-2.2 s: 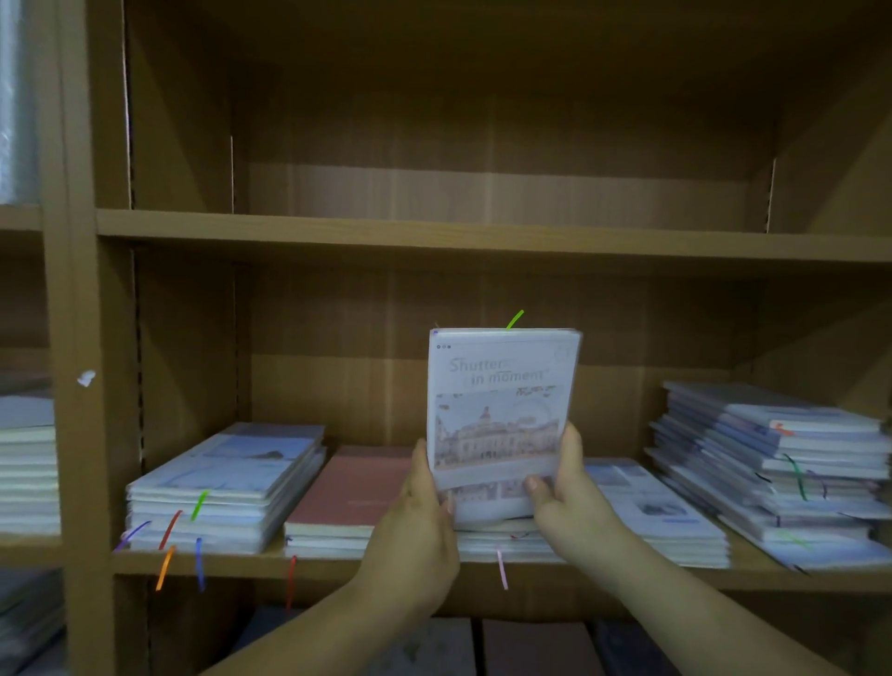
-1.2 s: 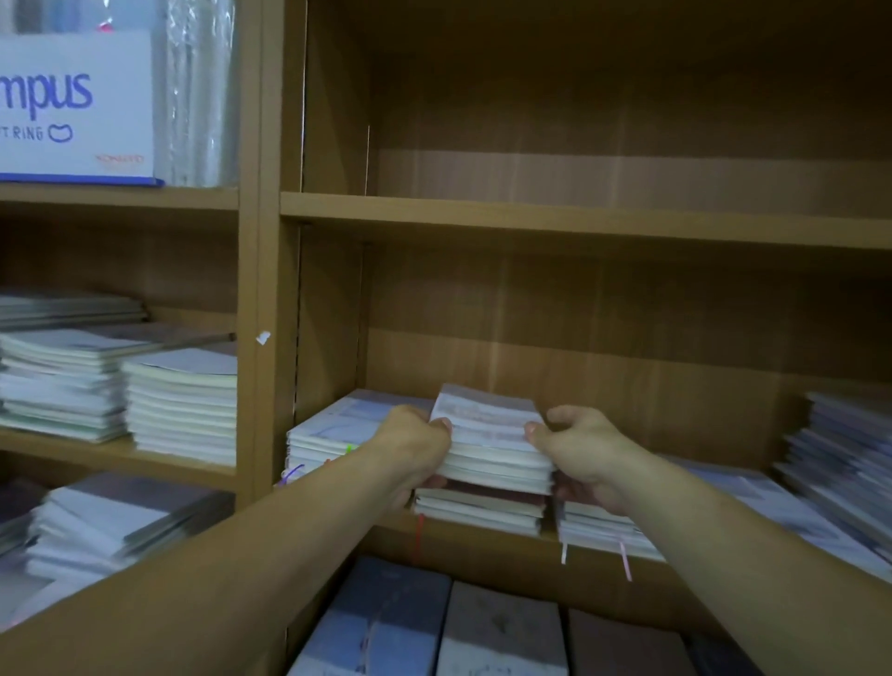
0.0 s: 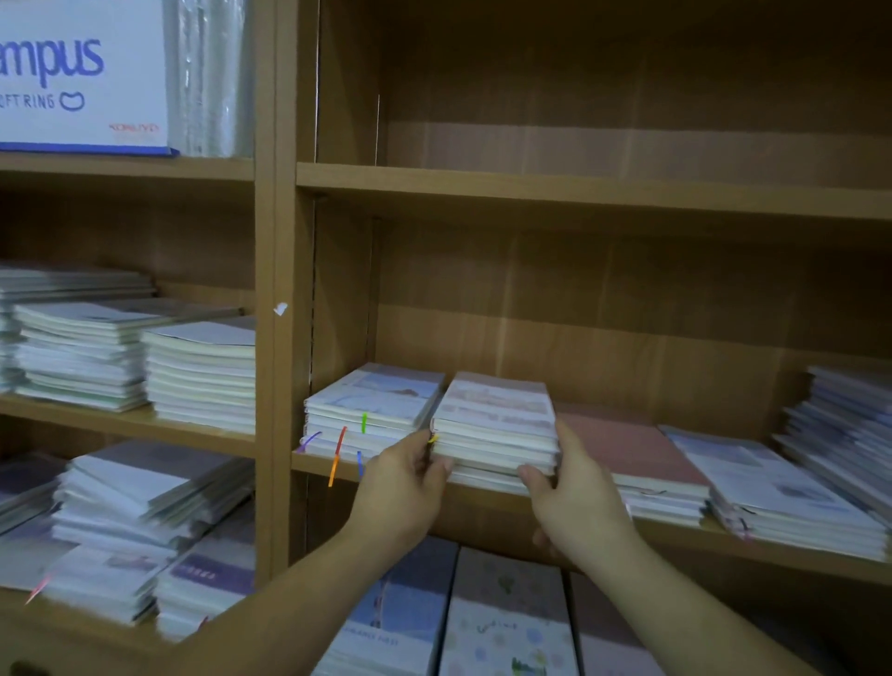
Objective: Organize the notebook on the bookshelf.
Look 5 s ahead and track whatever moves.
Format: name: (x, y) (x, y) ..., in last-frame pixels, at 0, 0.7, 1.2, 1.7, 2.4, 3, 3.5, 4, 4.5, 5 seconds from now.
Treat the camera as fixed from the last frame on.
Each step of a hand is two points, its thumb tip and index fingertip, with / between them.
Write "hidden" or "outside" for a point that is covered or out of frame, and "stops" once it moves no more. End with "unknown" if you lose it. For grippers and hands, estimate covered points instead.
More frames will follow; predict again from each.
bundle of notebooks with building picture cover: (495, 418) (498, 417) (504, 417) (496, 417) (466, 412) stops
bundle of notebooks with white, purple-striped cover: (857, 397) (857, 397) (857, 397) (857, 397) (857, 397) (886, 414) (885, 416) outside outside (727, 380)
left hand: (447, 458)/(453, 432) (446, 443)/(434, 415) (449, 426)/(443, 445) (434, 437)/(439, 437) outside outside outside outside outside (750, 403)/(743, 348)
right hand: (524, 459)/(533, 418) (526, 458)/(536, 430) (537, 456)/(554, 444) (554, 433)/(569, 474) outside outside outside outside outside (841, 434)/outside

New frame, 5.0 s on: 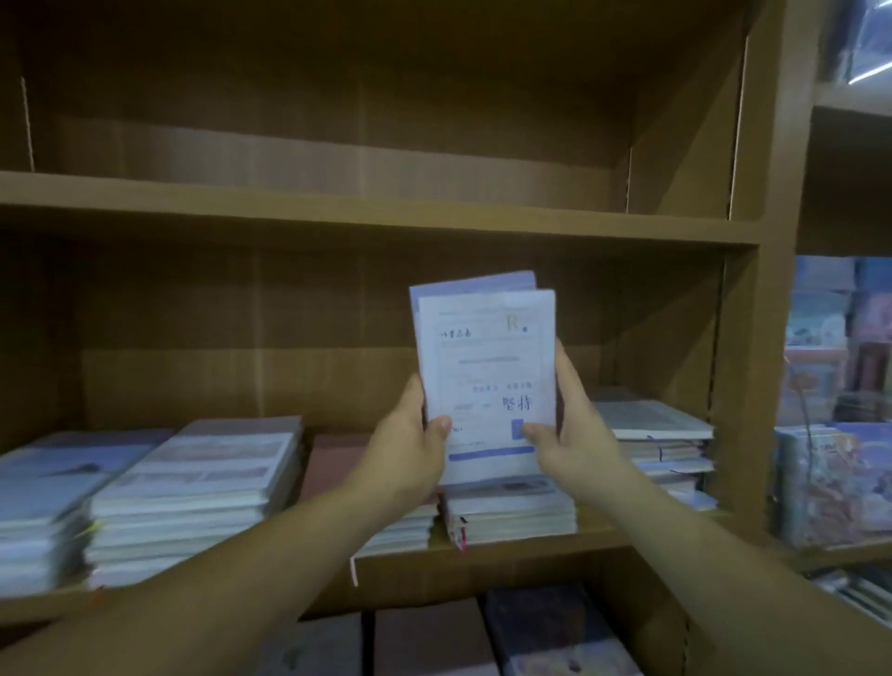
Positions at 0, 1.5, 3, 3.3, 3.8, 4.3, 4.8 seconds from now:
bundle of notebooks with white, purple-striped cover: (488, 381) (525, 416) (380, 442) stops
left hand: (449, 412)/(443, 358) (484, 485)/(457, 400) (283, 435)/(300, 441) (281, 514)/(279, 530) (305, 530)/(311, 474) (291, 530)/(303, 492) (301, 510)/(308, 492)
right hand: (524, 426)/(546, 334) (547, 485)/(571, 416) (409, 430)/(414, 430) (389, 481)/(425, 438) (382, 514)/(411, 441) (389, 518)/(413, 445) (397, 506)/(413, 442)

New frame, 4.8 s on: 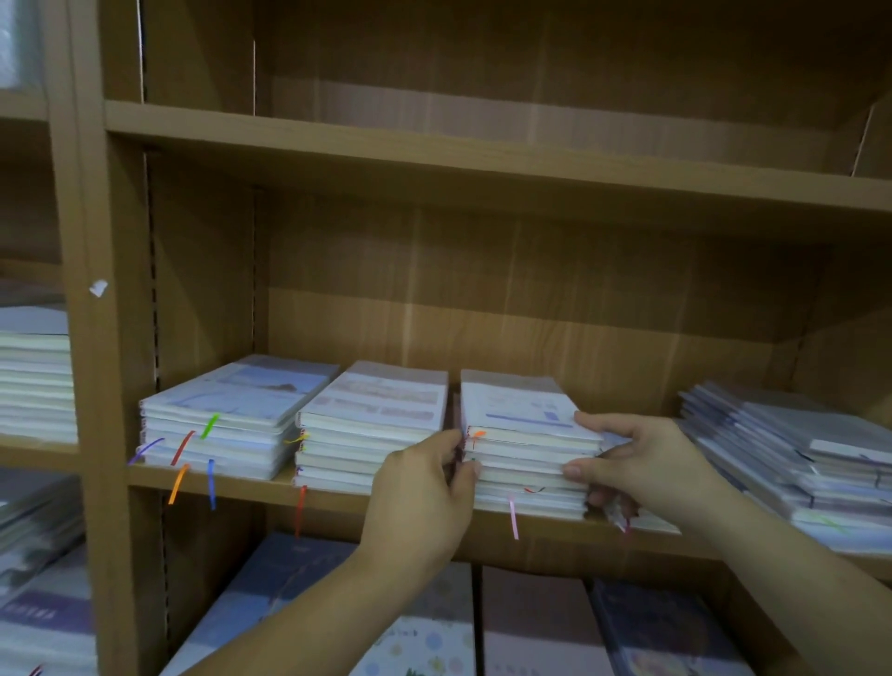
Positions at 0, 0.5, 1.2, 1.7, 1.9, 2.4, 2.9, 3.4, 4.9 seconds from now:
bundle of notebooks with grey cover: (806, 435) (806, 435) (806, 435) (806, 435) (806, 435) (806, 435) (791, 427) (795, 433) (718, 372)
left hand: (476, 458)/(477, 443) (474, 455)/(478, 422) (474, 431)/(472, 420) (475, 428)/(473, 450) (468, 453)/(475, 454) (690, 479)/(681, 462) (836, 414)/(798, 439) (836, 428)/(832, 443) (732, 400)/(700, 333)
right hand: (566, 474)/(576, 414) (568, 459)/(580, 411) (570, 449)/(582, 411) (574, 447)/(583, 419) (576, 446)/(585, 421) (759, 437)/(754, 449) outside/(866, 439) outside (807, 433)/(811, 366)

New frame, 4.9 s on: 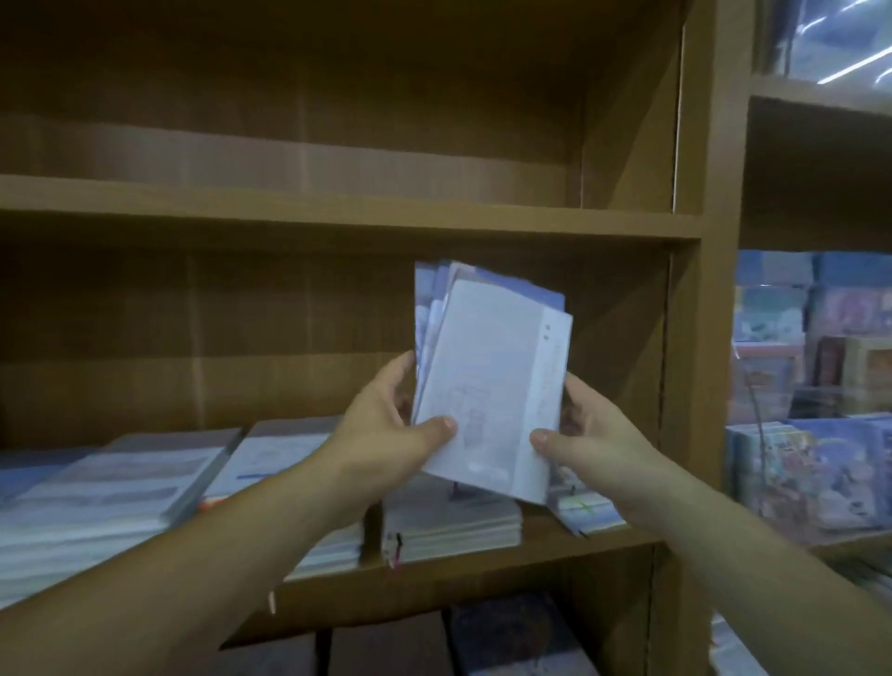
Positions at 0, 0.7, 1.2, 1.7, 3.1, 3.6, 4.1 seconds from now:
bundle of notebooks with grey cover: (491, 383) (460, 420) (463, 417) (452, 442) (437, 465) stops
left hand: (454, 417)/(431, 355) (414, 442)/(393, 395) (417, 472)/(382, 387) (416, 442)/(394, 404) (401, 537)/(379, 473) (408, 525)/(376, 452) (408, 539)/(365, 458)
right hand: (529, 433)/(530, 370) (483, 450)/(509, 379) (486, 460)/(514, 390) (510, 435)/(509, 406) (472, 504)/(499, 449) (494, 474)/(499, 489) (493, 481)/(504, 511)

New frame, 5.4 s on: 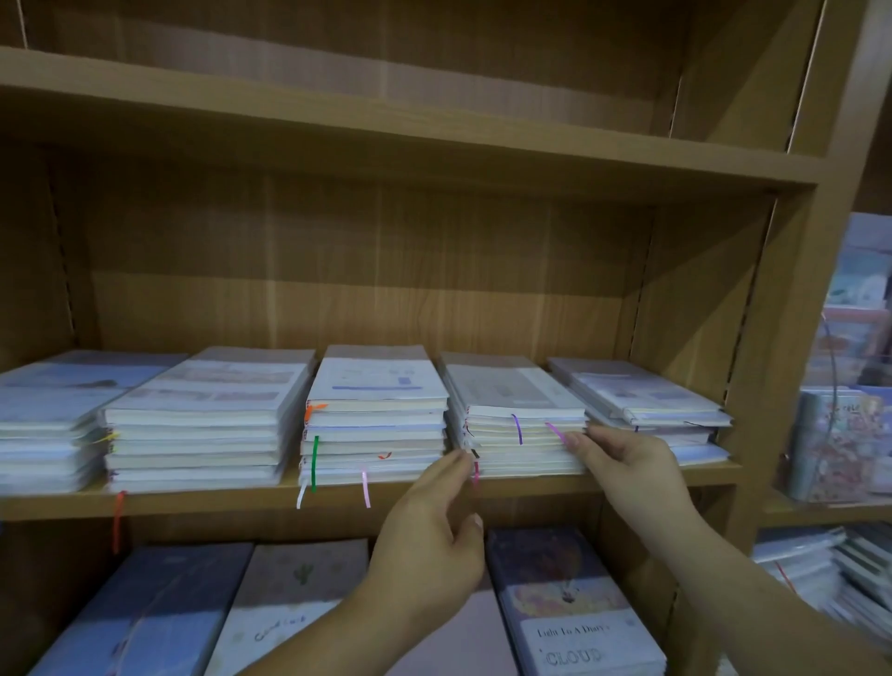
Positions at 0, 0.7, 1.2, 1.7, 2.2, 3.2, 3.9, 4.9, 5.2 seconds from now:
bundle of notebooks with blue winter landscape cover: (644, 407) (644, 407) (645, 401) (635, 405) (652, 413) (703, 469) (675, 440) outside (636, 670)
left hand: (475, 512)/(469, 445) (539, 496)/(536, 445) (673, 461)/(656, 419) (659, 476)/(661, 448) (637, 537)/(651, 513) (676, 445)/(660, 458) (635, 453)/(593, 352) outside outside/(500, 534)
right hand: (570, 433)/(578, 423) (611, 435)/(604, 434) (677, 424)/(685, 384) (666, 429)/(652, 388) (698, 444)/(675, 404) (745, 450)/(727, 465) (754, 467)/(790, 326) outside outside/(753, 576)

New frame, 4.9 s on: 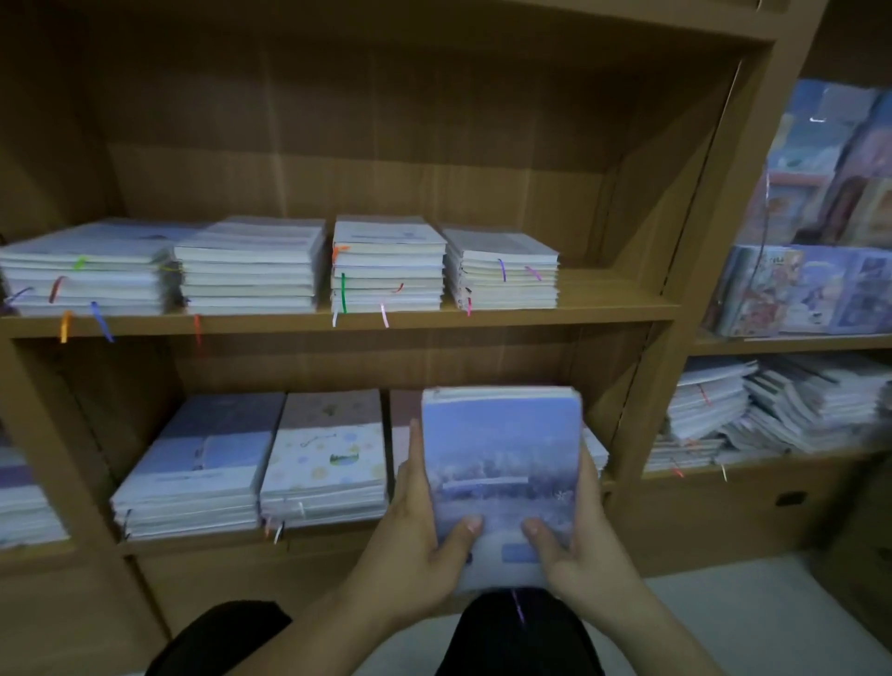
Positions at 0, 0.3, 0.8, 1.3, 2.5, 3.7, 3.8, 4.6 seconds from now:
bundle of notebooks with blue winter landscape cover: (502, 485) (573, 389) (670, 235) (646, 225) (642, 230) (627, 272) (631, 270) (602, 260)
left hand: (483, 511)/(415, 416) (553, 408)/(487, 310) (643, 256)/(615, 163) (621, 235)/(610, 177) (599, 246)/(603, 168) (614, 255)/(600, 282) (642, 307)/(617, 299) (586, 301)/(577, 317)
right hand: (521, 515)/(563, 432) (596, 417)/(657, 338) (683, 262)/(751, 169) (656, 245)/(728, 177) (643, 257)/(692, 207) (668, 245)/(665, 252) (672, 264)/(682, 247) (616, 311)/(638, 251)

